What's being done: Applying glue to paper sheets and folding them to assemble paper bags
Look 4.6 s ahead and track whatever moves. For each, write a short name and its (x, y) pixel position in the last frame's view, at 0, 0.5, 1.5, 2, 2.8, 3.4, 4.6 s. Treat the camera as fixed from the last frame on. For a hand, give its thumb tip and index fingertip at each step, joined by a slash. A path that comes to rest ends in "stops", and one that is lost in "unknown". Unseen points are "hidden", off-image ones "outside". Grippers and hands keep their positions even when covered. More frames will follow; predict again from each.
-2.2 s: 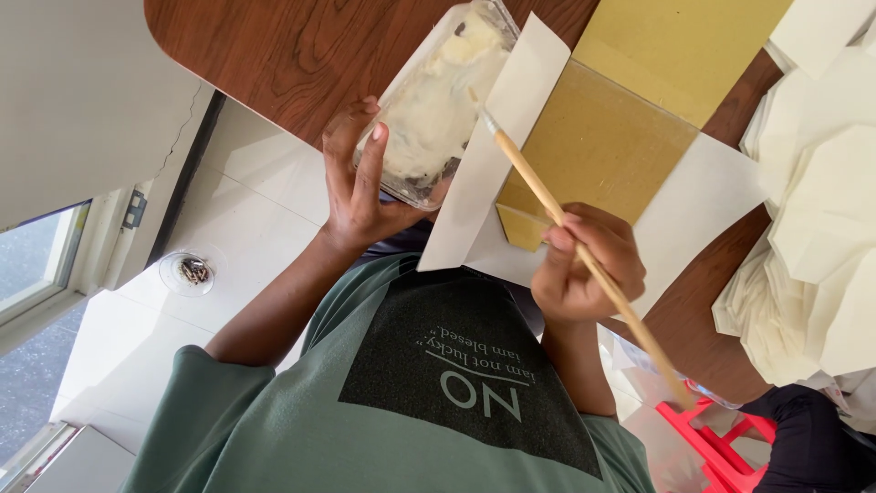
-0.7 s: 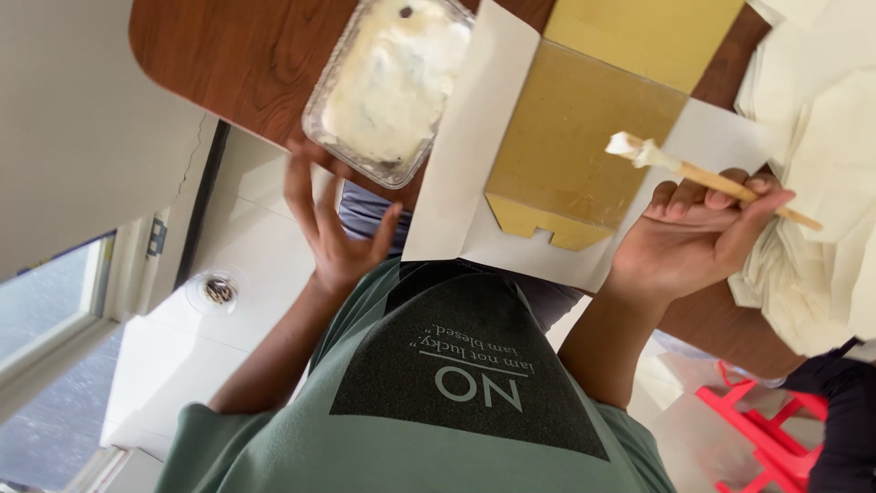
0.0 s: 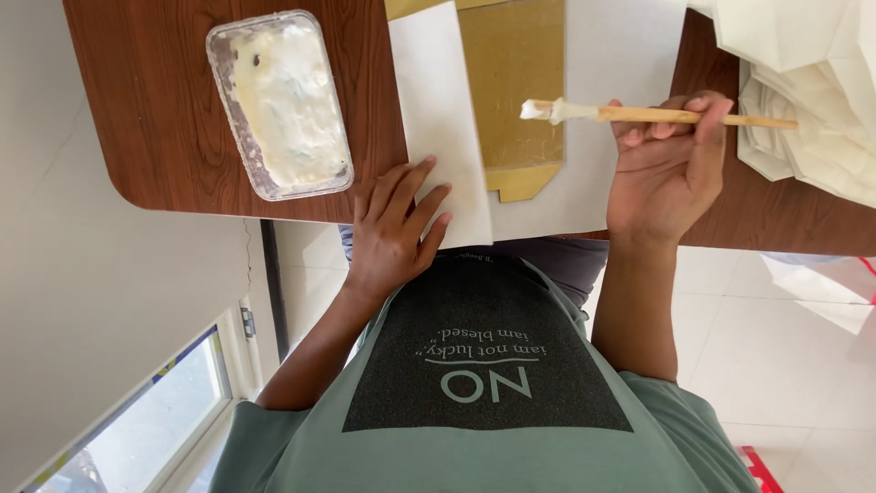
wooden glue brush: (658, 115) (680, 140) (631, 187) (648, 277) (620, 273) (600, 263) (599, 311)
white paper sheet: (582, 123) (591, 108) (465, 122) (463, 126) (476, 136) stops
left hand: (442, 207)/(442, 188) (449, 162)/(458, 118) (467, 170)/(452, 109) (468, 171)/(454, 106) (461, 162)/(455, 105) (466, 166)/(456, 104) (470, 166)/(455, 102)
right hand: (720, 110)/(691, 116) (706, 133)/(676, 139) (563, 161)/(563, 173) (572, 248)/(574, 239) (554, 248)/(558, 244) (557, 234)/(562, 234) (551, 271)/(564, 272)

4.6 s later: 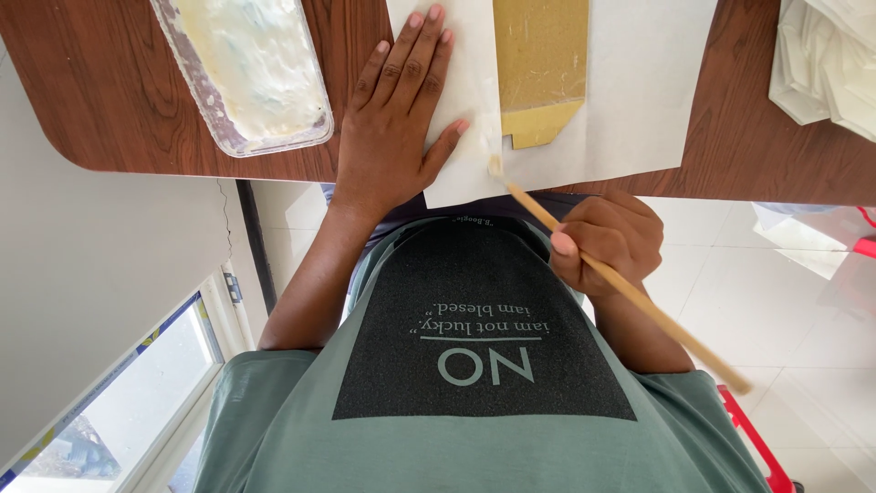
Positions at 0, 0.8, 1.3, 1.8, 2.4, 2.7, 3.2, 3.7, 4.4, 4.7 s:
wooden glue brush: (613, 277) (612, 257) (667, 238) (696, 267) (627, 244) (673, 219) (643, 0) (671, 94) (654, 48) outside
white paper sheet: (479, 75) (484, 77) (485, 76) (483, 68) (477, 72) (475, 72) (469, 80) (471, 70) (469, 56) (472, 59)
right hand: (562, 234)/(574, 233) (554, 209)/(572, 218) (585, 200)/(594, 225) (676, 249)/(665, 229) (579, 212)/(583, 216) (615, 187)/(620, 207) outside/(595, 20) (610, 58)/(619, 91) (592, 5)/(620, 74) outside

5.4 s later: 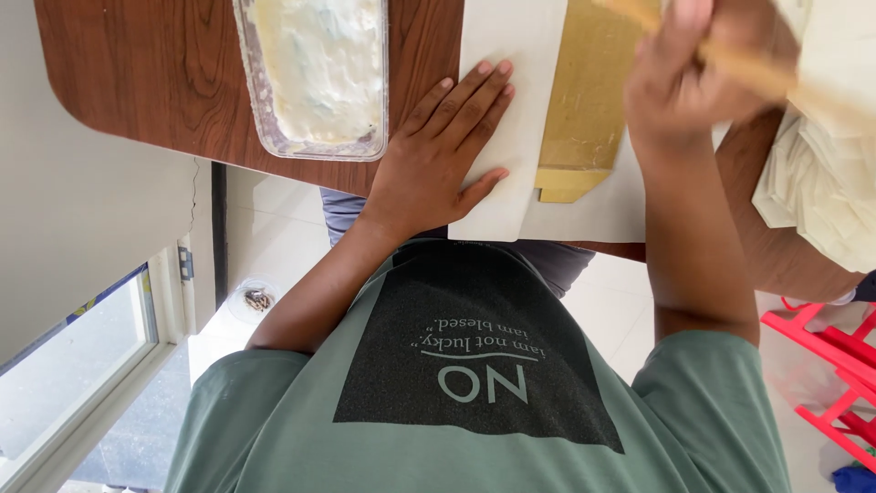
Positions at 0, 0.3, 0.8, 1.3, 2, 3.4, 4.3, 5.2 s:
wooden glue brush: (732, 62) (589, 302) (613, 323) (617, 361) (640, 327) (332, 79) (320, 47) (320, 47)
white paper sheet: (532, 110) (535, 114) (539, 135) (549, 144) (540, 152) (471, 122) (532, 105) (532, 112)
left hand: (512, 164)/(511, 88) (513, 158)/(515, 81) (516, 157)/(517, 85) (522, 159)/(524, 85) (516, 161)/(512, 94) (242, 76)/(247, 88) (501, 117)/(520, 57) (526, 161)/(525, 59)
right hand: (700, 9)/(683, 41) (564, 295)/(581, 271) (605, 298)/(594, 286) (601, 336)/(591, 314) (625, 297)/(609, 283) (453, 45)/(471, 49) (619, 108)/(635, 69) (649, 126)/(689, 89)

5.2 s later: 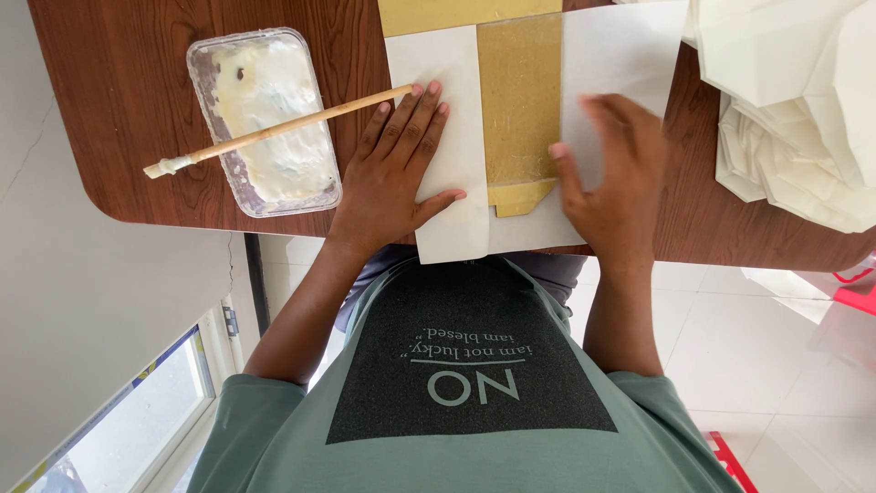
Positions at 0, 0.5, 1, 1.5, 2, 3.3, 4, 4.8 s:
white paper sheet: (472, 144) (471, 148) (476, 149) (481, 144) (482, 141) (485, 159) stops
left hand: (470, 188)/(446, 104) (467, 189)/(445, 111) (470, 194)/(448, 108) (461, 178)/(449, 106) (461, 174)/(450, 103) (466, 184)/(451, 108) (463, 188)/(450, 113) (435, 157)/(452, 113)
right hand: (561, 140)/(587, 102) (653, 129)/(656, 142) (519, 133)/(542, 162) (478, 142)/(501, 156) (474, 134)/(501, 150) (502, 205)/(496, 170) (464, 132)/(459, 70) (494, 295)/(481, 237)

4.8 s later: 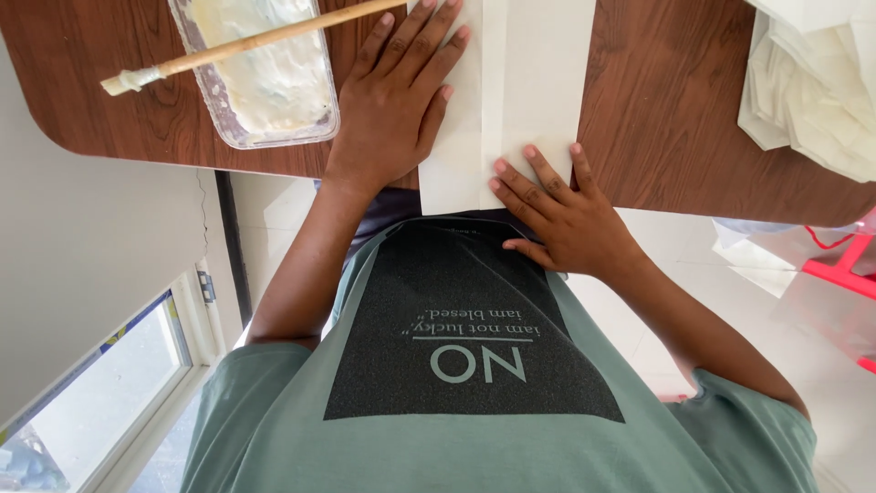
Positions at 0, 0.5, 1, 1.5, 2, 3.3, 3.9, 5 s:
white paper sheet: (500, 93) (498, 94) (495, 94) (500, 105) (493, 95) (484, 84) (491, 83) (491, 81)
left hand: (448, 80)/(469, 29) (448, 86)/(471, 35) (450, 86)/(469, 37) (442, 78)/(466, 35) (467, 209)/(468, 144) (415, 181)/(455, 139) (490, 166)/(463, 114) (489, 135)/(500, 110)
right hand: (501, 245)/(490, 181) (498, 184)/(497, 94) (477, 171)/(473, 68) (505, 276)/(489, 227) (598, 107)/(576, 120) (587, 103)/(572, 118) (538, 129)/(547, 135) (543, 125)/(549, 136)

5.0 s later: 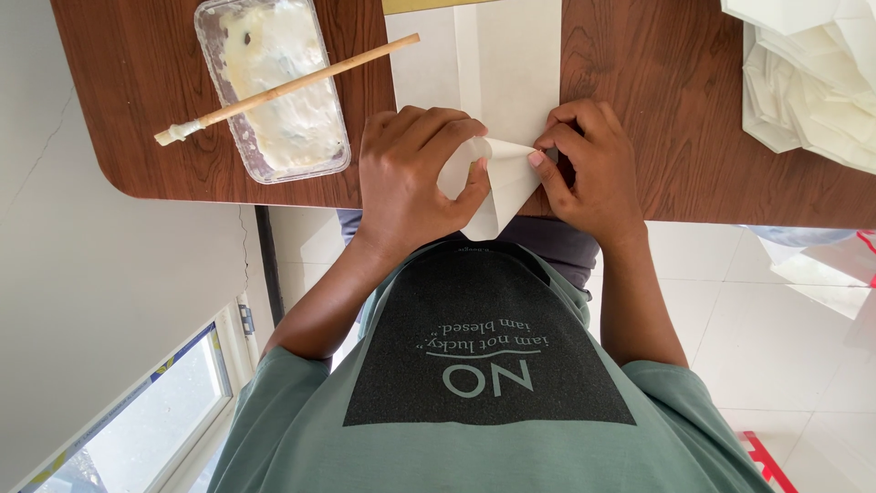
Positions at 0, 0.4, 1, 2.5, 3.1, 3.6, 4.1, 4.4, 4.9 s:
white paper sheet: (479, 110) (480, 107) (480, 105) (473, 104) (473, 104) (469, 99) (464, 97) (462, 97) (454, 95)
left hand: (478, 157)/(484, 134) (476, 149)/(478, 135) (473, 134)/(474, 144) (470, 129)/(451, 135) (476, 123)/(462, 118) (459, 118)/(452, 121) (469, 121)/(448, 124) (456, 121)/(453, 121) (448, 113)/(447, 123)
right hand: (534, 146)/(542, 155) (533, 148)/(543, 158) (533, 147)/(542, 155) (493, 117)/(497, 129) (492, 114)/(500, 124) (453, 121)/(486, 113) (460, 117)/(473, 106) (479, 115)/(471, 108) (474, 85)/(463, 114)

